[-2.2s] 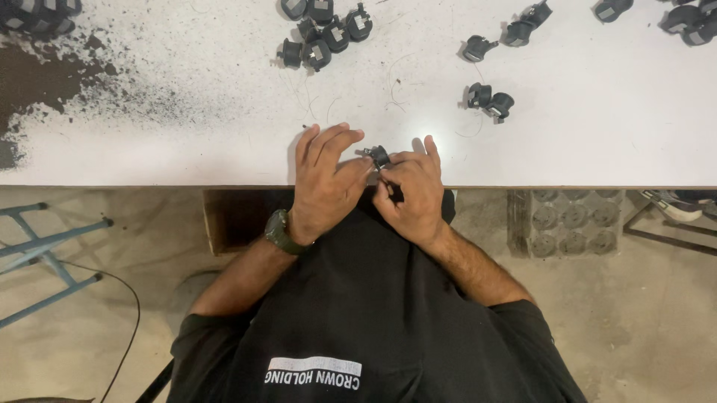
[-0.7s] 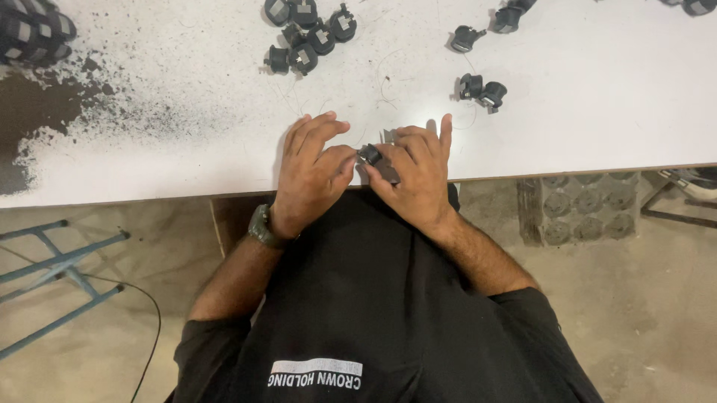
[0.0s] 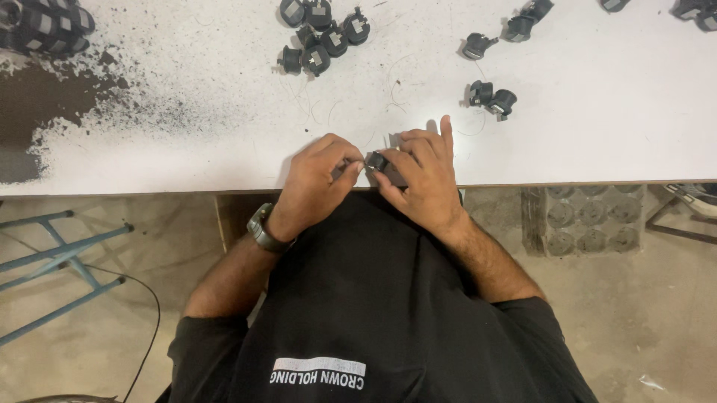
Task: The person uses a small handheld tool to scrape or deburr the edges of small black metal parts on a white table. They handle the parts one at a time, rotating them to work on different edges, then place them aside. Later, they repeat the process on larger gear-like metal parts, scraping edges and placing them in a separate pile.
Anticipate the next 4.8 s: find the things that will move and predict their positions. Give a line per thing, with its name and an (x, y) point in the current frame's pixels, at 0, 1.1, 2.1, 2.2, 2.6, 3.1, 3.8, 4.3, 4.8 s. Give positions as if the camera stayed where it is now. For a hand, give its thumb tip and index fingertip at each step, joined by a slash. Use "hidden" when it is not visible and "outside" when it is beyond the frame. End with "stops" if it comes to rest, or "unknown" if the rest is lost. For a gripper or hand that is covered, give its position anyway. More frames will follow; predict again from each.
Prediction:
small scraping blade tool: (394, 141) (421, 153) (393, 148) (393, 148) (398, 143) (389, 189) (386, 189) (382, 193) (379, 191)
small black metal part: (375, 162) (403, 120) stops
small black metal part: (290, 60) (290, 60) (380, 169) (378, 169) (375, 165) (373, 164) (372, 163) (367, 165) (366, 165)
left hand: (359, 165)/(357, 160) (304, 96)/(288, 85) (366, 186)/(379, 157) (367, 180)/(371, 161) (362, 185)/(358, 170) (365, 181)/(363, 173) (364, 174)/(361, 168) (360, 177)/(359, 171) (357, 178)/(357, 172)
right hand: (378, 176)/(382, 154) (423, 161)/(429, 152) (376, 181)/(385, 159) (374, 182)/(382, 156) (375, 184)/(386, 151) (385, 184)/(386, 178) (381, 185)/(384, 180) (380, 186)/(377, 185) (378, 184)/(374, 183)

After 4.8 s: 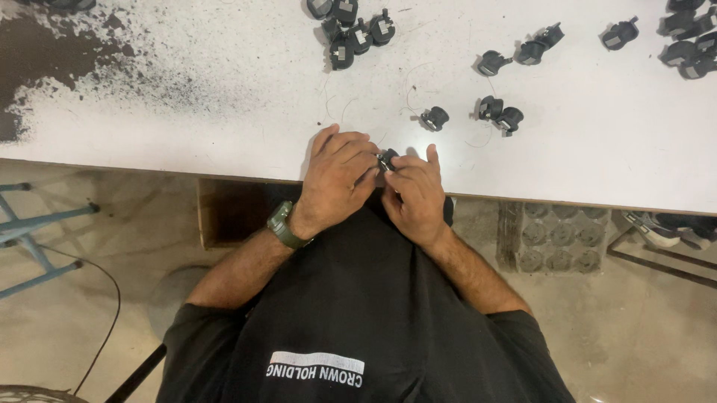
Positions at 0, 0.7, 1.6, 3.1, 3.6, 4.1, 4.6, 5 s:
small scraping blade tool: (392, 188) (407, 144) (412, 152) (427, 152) (398, 137) (412, 157) (395, 184) (393, 185)
small black metal part: (388, 160) (388, 161) (386, 164) (456, 131) stops
small black metal part: (342, 55) (342, 55) (342, 55) (338, 47) (384, 161) stops
left hand: (374, 172)/(374, 166) (379, 162)/(378, 156) (374, 168)/(368, 164) (349, 63)/(322, 49) (369, 170)/(382, 148) (366, 168)/(368, 162) (372, 171)/(372, 169) (376, 171)/(376, 167)
right hand: (392, 181)/(389, 179) (387, 175)/(395, 154) (393, 178)/(404, 164) (426, 163)/(431, 155) (383, 173)/(390, 148) (395, 173)/(399, 163) (387, 179)/(392, 174) (385, 181)/(389, 178)

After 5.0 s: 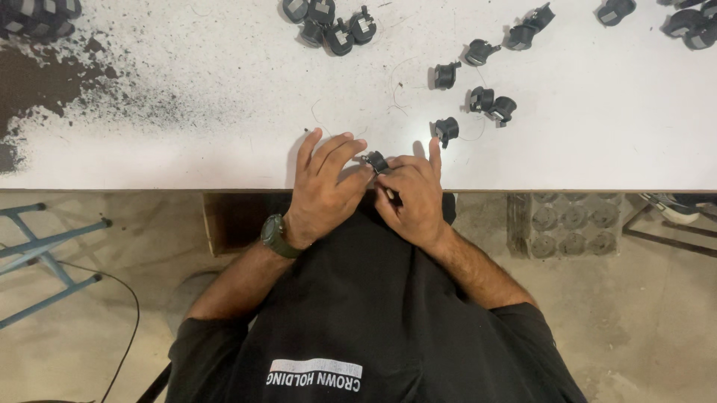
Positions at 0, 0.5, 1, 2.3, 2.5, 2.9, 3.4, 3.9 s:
small scraping blade tool: (387, 188) (380, 190) (398, 164) (391, 149) (391, 151) (392, 146) (398, 144) (386, 192)
left hand: (368, 176)/(367, 172) (359, 173)/(360, 171) (355, 173)/(354, 151) (354, 169)/(353, 171) (353, 164)/(350, 171) (363, 168)/(362, 167) (352, 162)/(350, 157) (366, 167)/(363, 167)
right hand: (379, 184)/(382, 182) (379, 183)/(379, 184) (394, 174)/(387, 168) (370, 180)/(383, 161) (371, 180)/(384, 162) (372, 183)/(381, 159) (377, 181)/(388, 154) (380, 188)/(386, 181)

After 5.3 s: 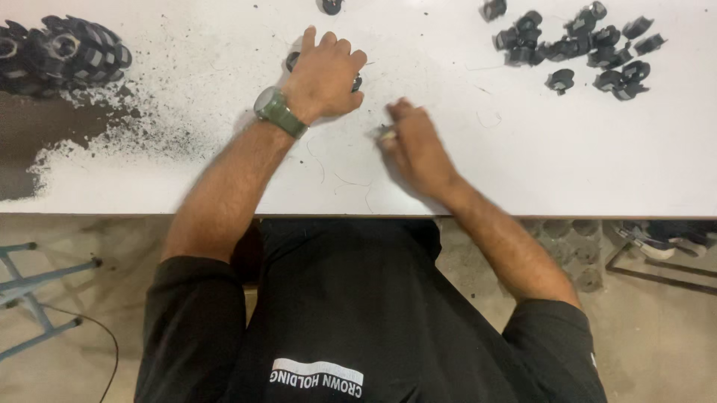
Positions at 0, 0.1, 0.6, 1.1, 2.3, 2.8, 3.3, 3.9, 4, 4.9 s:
small scraping blade tool: (385, 134) (342, 191) (398, 179) (392, 169) (376, 212) (369, 208) (383, 170) (381, 177) stops
small black metal part: (355, 83) (359, 87) (346, 123) stops
left hand: (352, 89)/(354, 64) (356, 92)/(360, 78) (370, 193)/(363, 181) (358, 195)/(356, 191) (352, 196)/(351, 192) (351, 197)/(352, 188) (354, 184)/(353, 185) (355, 183)/(352, 183) (345, 178)/(345, 176) (353, 200)/(353, 197)
right hand: (387, 140)/(392, 116) (346, 198)/(347, 190) (400, 197)/(397, 185) (371, 199)/(379, 180) (372, 210)/(374, 207) (369, 205)/(367, 204) (364, 200)/(372, 177) (362, 208)/(372, 188) stops

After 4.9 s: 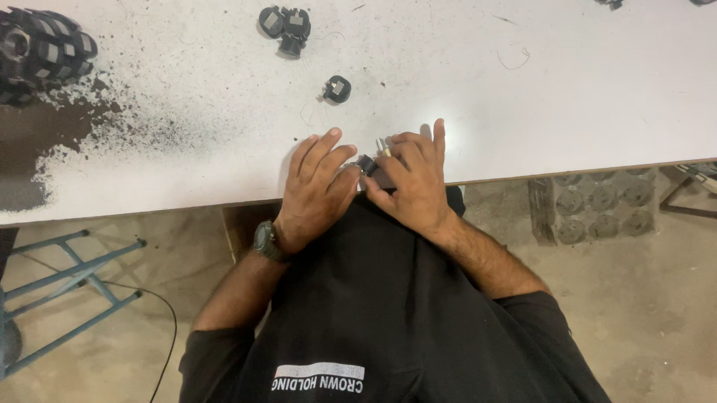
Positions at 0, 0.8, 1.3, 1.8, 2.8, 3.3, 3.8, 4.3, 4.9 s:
small scraping blade tool: (383, 148) (386, 193) (390, 193) (434, 124) (393, 144) (388, 184) (387, 189) (388, 199) (386, 188)
small black metal part: (366, 166) (374, 168) (376, 169) (445, 28) hidden hidden hidden hidden hidden
small black metal part: (336, 88) (336, 88) (336, 88) (335, 88) (376, 164) (372, 162) stops
left hand: (355, 174)/(354, 171) (364, 173)/(355, 170) (367, 176)/(358, 175) (342, 95)/(323, 79) (364, 182)/(364, 173) (356, 180)/(358, 179) (371, 177)/(368, 176) (361, 174)/(359, 171) (358, 174)/(357, 172)
right hand: (367, 181)/(377, 161) (381, 190)/(385, 185) (383, 187)/(386, 185) (436, 139)/(434, 130) (374, 179)/(384, 155) (387, 186)/(390, 177) (382, 184)/(385, 179) (383, 187)/(384, 186) (382, 181)/(381, 177)

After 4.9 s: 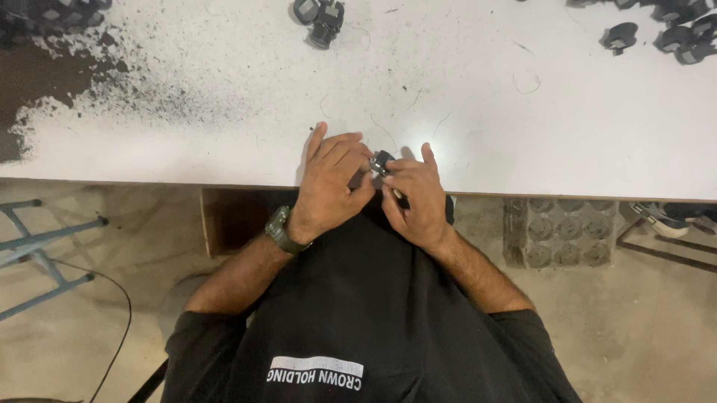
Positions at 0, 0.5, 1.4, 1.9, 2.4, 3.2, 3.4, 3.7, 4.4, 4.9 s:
small scraping blade tool: (393, 190) (399, 142) (404, 145) (395, 192) (462, 138) (394, 137) (401, 137) (416, 142) (392, 180) (392, 182)
small black metal part: (382, 162) (380, 160) (383, 164) (385, 167) (484, 85) hidden hidden hidden hidden hidden
small black metal part: (320, 36) (320, 36) (320, 36) (320, 36) (320, 36) (380, 159) stops
left hand: (367, 173)/(366, 171) (365, 161)/(366, 153) (364, 171)/(356, 168) (368, 174)/(361, 170) (337, 55)/(302, 29) (367, 173)/(384, 150) (368, 167)/(376, 157) (369, 168)/(369, 158) (372, 171)/(369, 170) (365, 164)/(365, 160)
right hand: (388, 183)/(391, 179) (379, 175)/(388, 151) (385, 176)/(394, 159) (389, 187)/(391, 183) (457, 145)/(468, 138) (381, 171)/(391, 148) (383, 169)/(396, 149) (397, 170)/(405, 158) (386, 176)/(392, 169) (385, 177)/(391, 174)

